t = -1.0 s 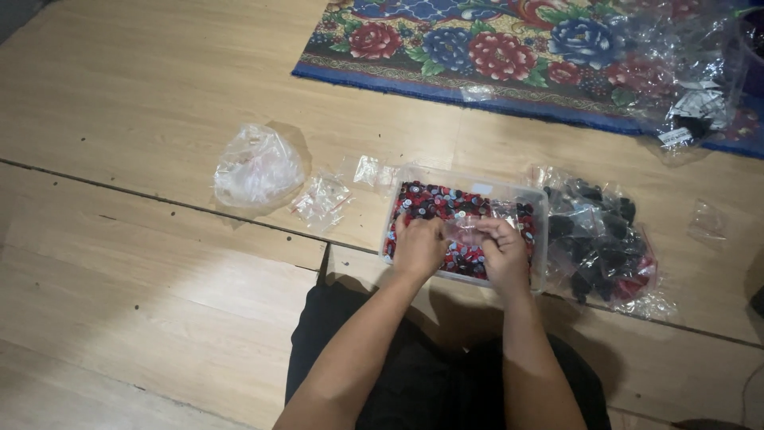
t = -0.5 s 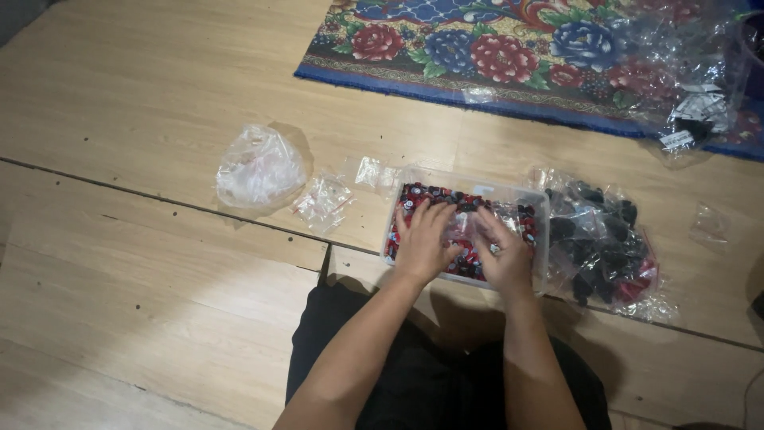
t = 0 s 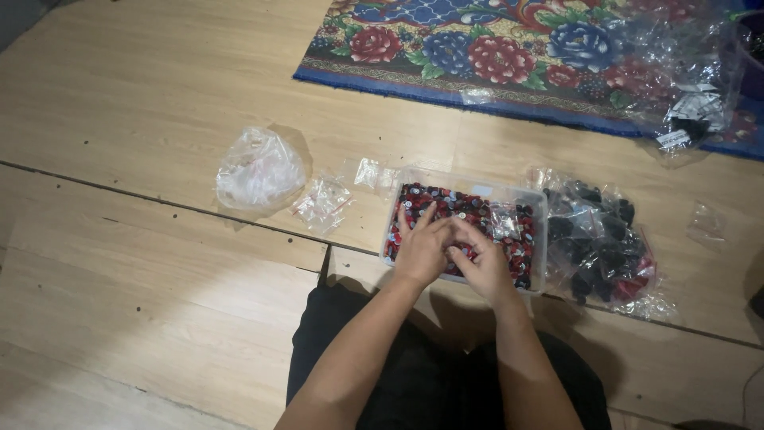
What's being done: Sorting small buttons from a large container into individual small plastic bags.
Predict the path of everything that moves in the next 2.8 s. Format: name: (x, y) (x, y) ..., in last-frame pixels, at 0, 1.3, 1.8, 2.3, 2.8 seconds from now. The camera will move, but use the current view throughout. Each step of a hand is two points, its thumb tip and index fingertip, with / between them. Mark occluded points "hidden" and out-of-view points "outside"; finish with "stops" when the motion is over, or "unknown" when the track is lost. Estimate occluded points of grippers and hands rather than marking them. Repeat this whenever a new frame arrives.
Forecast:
small clear plastic bag: (455, 234) (431, 220) (431, 221) (435, 230) (439, 223)
small clear bag with buttons: (505, 221) (494, 215) (479, 207) stops
small button: hidden hidden (465, 238) (466, 221) (452, 224)
left hand: (447, 253)/(451, 234) (434, 231)/(427, 213) (436, 232)/(427, 215) (439, 243)/(436, 223) (439, 232)/(431, 217)
right hand: (450, 253)/(450, 218) (483, 254)/(474, 230) (470, 246)/(465, 239) (468, 226)/(466, 220) (456, 234)/(453, 228)

